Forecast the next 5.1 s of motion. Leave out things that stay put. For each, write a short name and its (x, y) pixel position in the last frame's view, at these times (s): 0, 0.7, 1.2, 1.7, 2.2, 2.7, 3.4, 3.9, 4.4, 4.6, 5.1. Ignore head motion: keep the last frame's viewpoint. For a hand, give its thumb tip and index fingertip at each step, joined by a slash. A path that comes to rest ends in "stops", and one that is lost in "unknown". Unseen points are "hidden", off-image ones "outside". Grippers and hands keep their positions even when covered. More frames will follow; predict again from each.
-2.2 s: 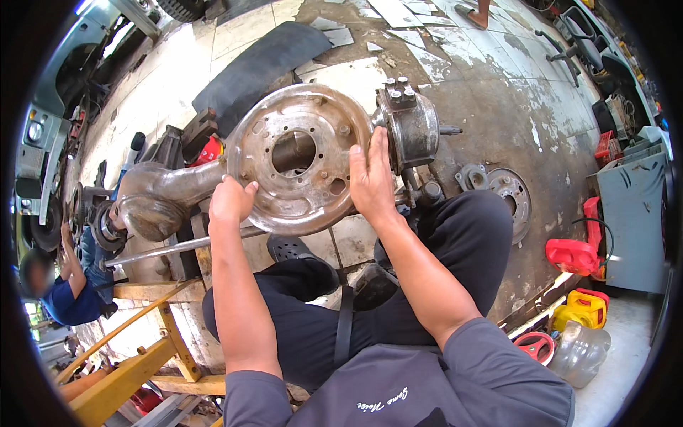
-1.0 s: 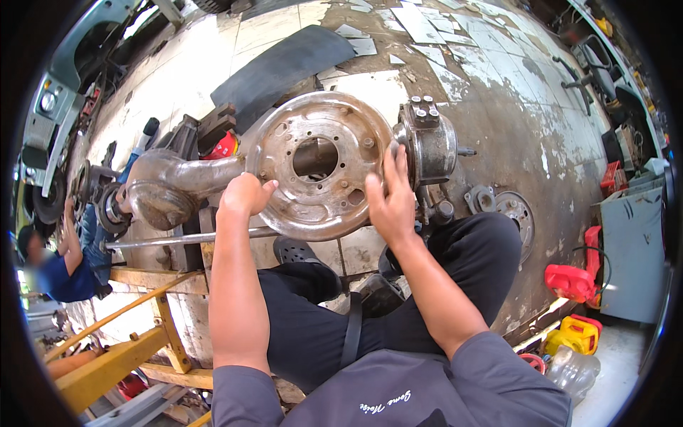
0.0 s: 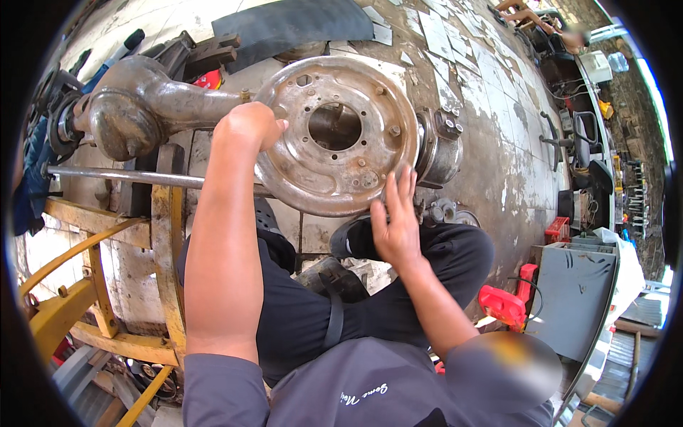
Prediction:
reddish sandpaper piece: hidden (391, 199) (372, 200) (362, 208) (348, 198) (352, 212) (349, 213) (350, 186) (352, 188) (361, 198) (351, 191)
left hand: (286, 123)/(256, 134) (284, 122)/(253, 129) (282, 120)/(250, 131) (282, 115)/(251, 129) (279, 115)/(253, 127) (279, 111)/(251, 128) (280, 116)/(252, 131) (287, 108)/(258, 120) (285, 107)/(257, 109) stops
right hand: (378, 199)/(395, 171) (351, 239)/(362, 198) (333, 242)/(340, 200) (322, 249)/(323, 207) (309, 240)/(310, 198) (315, 253)/(314, 212) (322, 244)/(324, 199) (317, 218)/(329, 172) (321, 215)/(334, 173) (328, 226)/(342, 184) (325, 222)/(341, 179)

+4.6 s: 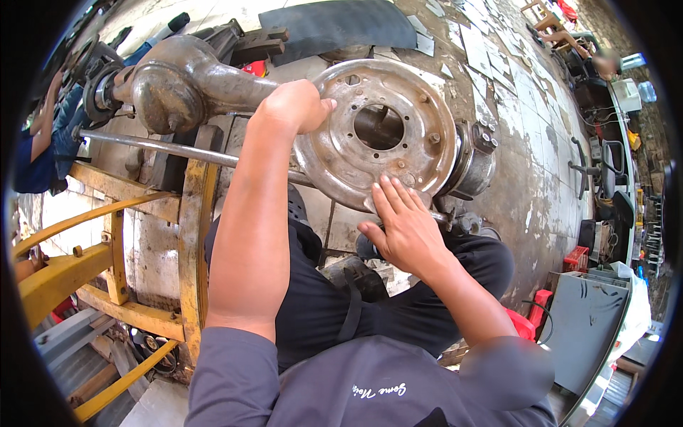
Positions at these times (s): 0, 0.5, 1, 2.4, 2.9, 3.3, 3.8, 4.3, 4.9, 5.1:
round metal brake backing plate: (377, 133) (378, 134) (376, 134) (375, 134) (379, 134) (375, 134) (373, 135) (328, 120) (302, 119) (315, 128)
reddish sandpaper piece: (397, 199) (390, 191) (392, 202) (376, 195) (378, 188) (379, 198) (485, 181) (473, 266) (443, 276) (443, 276)
left hand: (335, 104)/(305, 102) (335, 105)/(305, 101) (332, 112)/(303, 103) (340, 114)/(313, 110) (342, 120)/(316, 106) (339, 117)/(313, 107) (326, 110)/(304, 97) (274, 95)/(254, 83) (281, 86)/(265, 102) (284, 81)/(272, 102)
right hand: (362, 222)/(380, 183) (360, 218)/(380, 178) (357, 230)/(377, 188) (351, 214)/(369, 179) (353, 214)/(367, 180) (361, 224)/(369, 190) (484, 198)/(482, 178) (480, 263)/(475, 262) (424, 250)/(428, 248) (419, 249)/(424, 248)

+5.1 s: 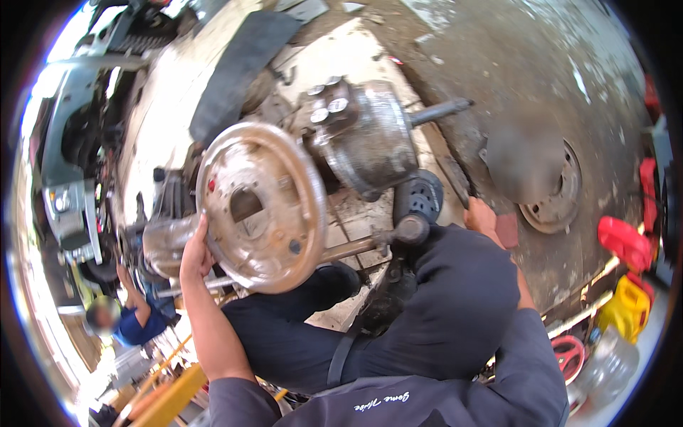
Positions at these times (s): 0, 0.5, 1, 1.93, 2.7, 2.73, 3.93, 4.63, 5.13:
round metal brake backing plate: (259, 207) (264, 225) (232, 266) (178, 280) (183, 283) (182, 283) (180, 272) (178, 266) (186, 275)
wooden-handled wire brush: (455, 175) (527, 178) (511, 99) (307, 181) (317, 203) (323, 191) (304, 67) (301, 96) (301, 105)
left hand: (202, 216)/(217, 222) (209, 250)/(218, 241) (198, 272)/(189, 249) (184, 290)/(160, 264) (185, 289)/(163, 266) (185, 290)/(163, 266) (193, 291)/(159, 248) (204, 298)/(164, 248) (192, 290)/(157, 249)
right hand: (466, 211)/(471, 205) (529, 207)/(539, 194) (509, 229)/(534, 163) (313, 231)/(318, 185) (336, 254)/(342, 208) (335, 242)/(345, 197) (283, 146)/(318, 87) (283, 150)/(298, 97) (279, 165)/(307, 118)

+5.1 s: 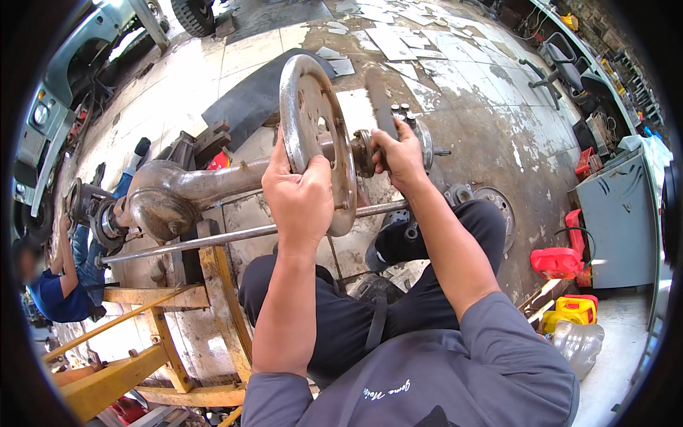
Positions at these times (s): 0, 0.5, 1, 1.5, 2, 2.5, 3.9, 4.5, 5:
round metal brake backing plate: (319, 144) (314, 144) (299, 137) (338, 176) stops
wooden-handled wire brush: (382, 110) (365, 114) (401, 123) (446, 92) (350, 113) (347, 116) (305, 130) (317, 140) (296, 118)
left hand: (316, 158)/(298, 115) (309, 152)/(296, 114) (285, 144)/(276, 102) (368, 223)/(394, 190) (377, 222)/(392, 198) (383, 221)/(394, 192) (301, 201)/(272, 197) (310, 209)/(285, 209) (310, 210)/(286, 208)
right hand: (374, 130)/(387, 117) (367, 138)/(380, 114) (400, 156)/(414, 134) (436, 132)/(450, 108) (373, 139)/(359, 110) (376, 153)/(360, 116) (344, 155)/(318, 133) (341, 159)/(340, 133) (322, 144)/(312, 121)

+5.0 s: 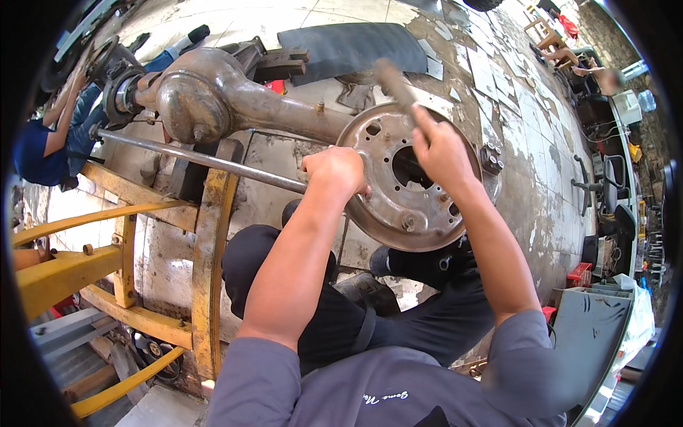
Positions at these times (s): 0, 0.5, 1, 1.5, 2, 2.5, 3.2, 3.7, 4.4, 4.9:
round metal brake backing plate: (408, 174) (410, 174) (403, 171) (400, 169) (412, 163) (433, 136) (441, 96) (381, 152) (332, 152) (377, 164)
reddish sandpaper piece: hidden hidden hidden hidden hidden hidden hidden hidden (447, 295) (485, 267)
wooden-handled wire brush: (403, 97) (426, 103) (455, 123) (456, 113) (557, 158) (536, 237) (524, 256) (504, 248) (468, 232) (468, 232)
left hand: (368, 194)/(340, 178) (367, 190)/(338, 164) (402, 256)/(421, 198) (401, 227)/(423, 204) (404, 224)/(431, 197) (416, 159)/(439, 147) (398, 78)/(380, 45) (321, 136)/(319, 123) (296, 118)/(272, 113) (359, 90)/(328, 72)
right hand: (415, 138)/(416, 110) (437, 138)/(440, 111) (453, 151)/(460, 125) (440, 154)/(448, 128) (545, 180)/(552, 165) (525, 251)/(531, 244) (512, 266)/(517, 260) (491, 259)/(501, 252) (466, 273)/(470, 270) (442, 292)/(453, 287)

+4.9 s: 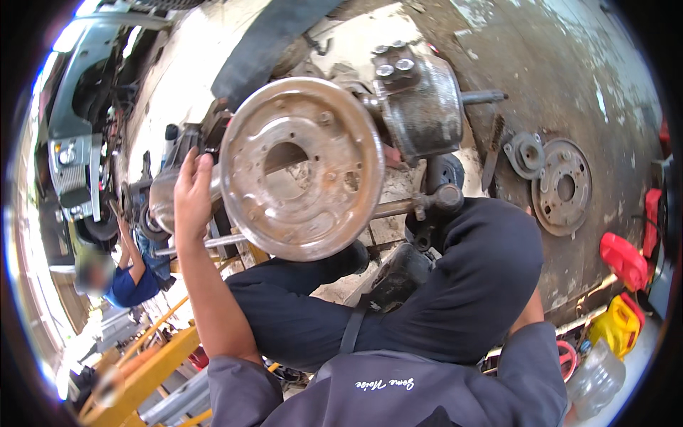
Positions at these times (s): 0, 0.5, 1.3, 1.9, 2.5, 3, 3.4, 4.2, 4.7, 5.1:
round metal brake backing plate: (300, 168) (309, 162) (292, 174) (288, 176) (282, 178) (283, 178) stops
reddish sandpaper piece: (530, 193) (549, 91) (325, 98) (352, 97) (297, 79) (333, 83) (316, 84) (309, 66) (314, 77) (315, 71)
left hand: (205, 156)/(195, 150) (243, 175)/(216, 157) (252, 177)/(239, 161) (249, 186)/(238, 171) (247, 184)/(235, 166) (248, 184)/(239, 172) (246, 183)/(234, 164) (243, 176)/(233, 166) (244, 178)/(233, 166) (243, 177)/(237, 172)
right hand: (512, 223)/(526, 209) (537, 106)/(553, 60) (346, 89)/(338, 79) (368, 103)/(369, 72) (304, 106)/(324, 57) (314, 111)/(346, 61) (312, 121)/(321, 67) (312, 97)/(328, 51) (318, 113)/(326, 63) (328, 86)/(337, 56)

